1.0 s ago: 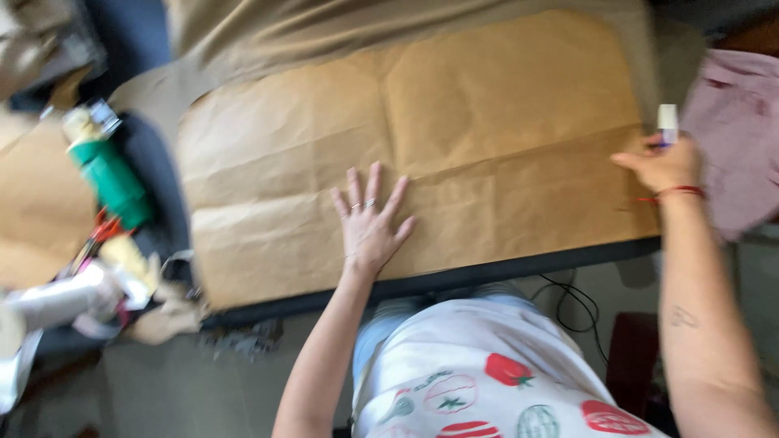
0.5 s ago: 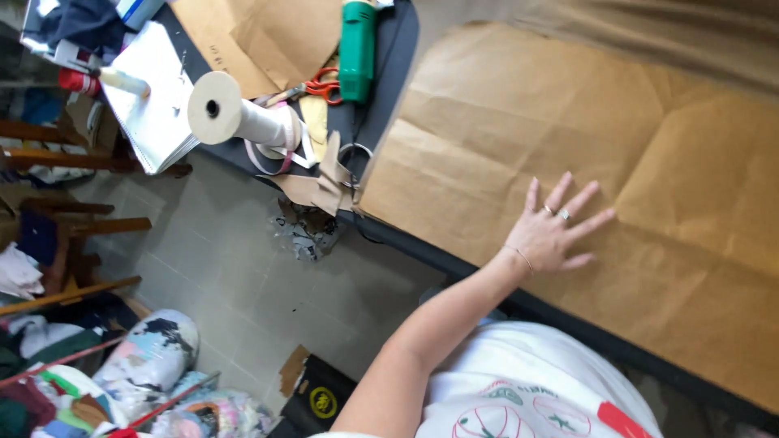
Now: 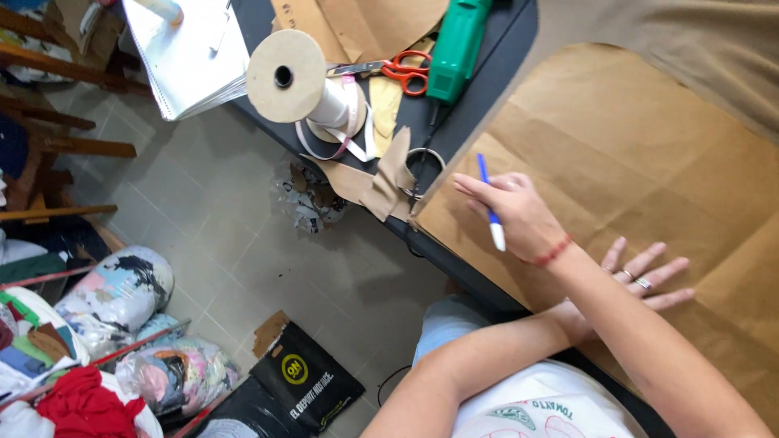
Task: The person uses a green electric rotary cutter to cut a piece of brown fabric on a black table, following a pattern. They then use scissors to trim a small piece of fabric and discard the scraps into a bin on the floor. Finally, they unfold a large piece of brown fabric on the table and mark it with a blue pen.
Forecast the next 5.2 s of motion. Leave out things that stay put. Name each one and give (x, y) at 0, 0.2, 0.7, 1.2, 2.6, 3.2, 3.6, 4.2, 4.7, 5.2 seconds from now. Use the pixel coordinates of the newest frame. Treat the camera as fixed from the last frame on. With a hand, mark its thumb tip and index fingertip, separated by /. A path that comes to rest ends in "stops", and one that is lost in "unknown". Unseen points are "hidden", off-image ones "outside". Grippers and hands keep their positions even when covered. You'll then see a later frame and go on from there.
blue pen with white cap: (489, 202) (444, 171) (420, 147) (472, 182) (664, 28) outside outside outside outside outside
roll of tan tape: (422, 172) (422, 170) (398, 152) stops
left hand: (660, 326)/(691, 291) (651, 320)/(678, 293) (649, 320)/(675, 290) (646, 334)/(668, 282) (644, 335)/(670, 287) (649, 335)/(694, 287) (681, 342)/(717, 298) outside outside outside
right hand: (474, 202)/(462, 184) (435, 174)/(436, 180) (411, 157)/(409, 148) (448, 205)/(443, 196) (617, 36)/(619, 37) outside outside outside outside outside

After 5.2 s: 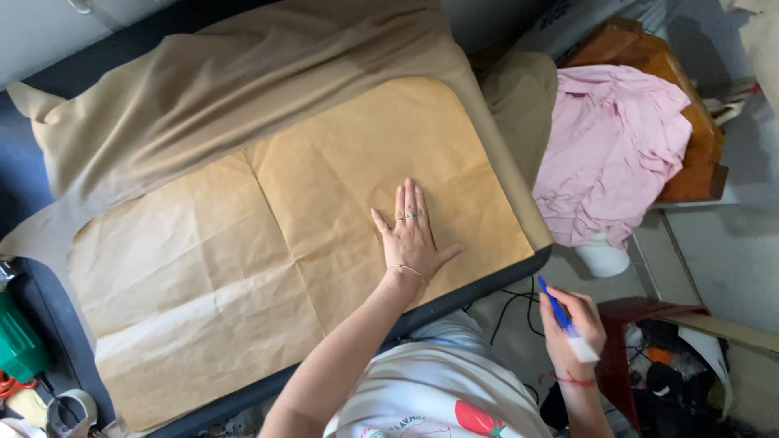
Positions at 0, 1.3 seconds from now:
blue pen with white cap: (566, 320) (451, 245)
large brown paper pattern: (296, 253) (197, 285)
left hand: (464, 249)/(420, 190) (246, 387)/(256, 379)
right hand: (546, 293)/(552, 287) (303, 296)/(312, 274)

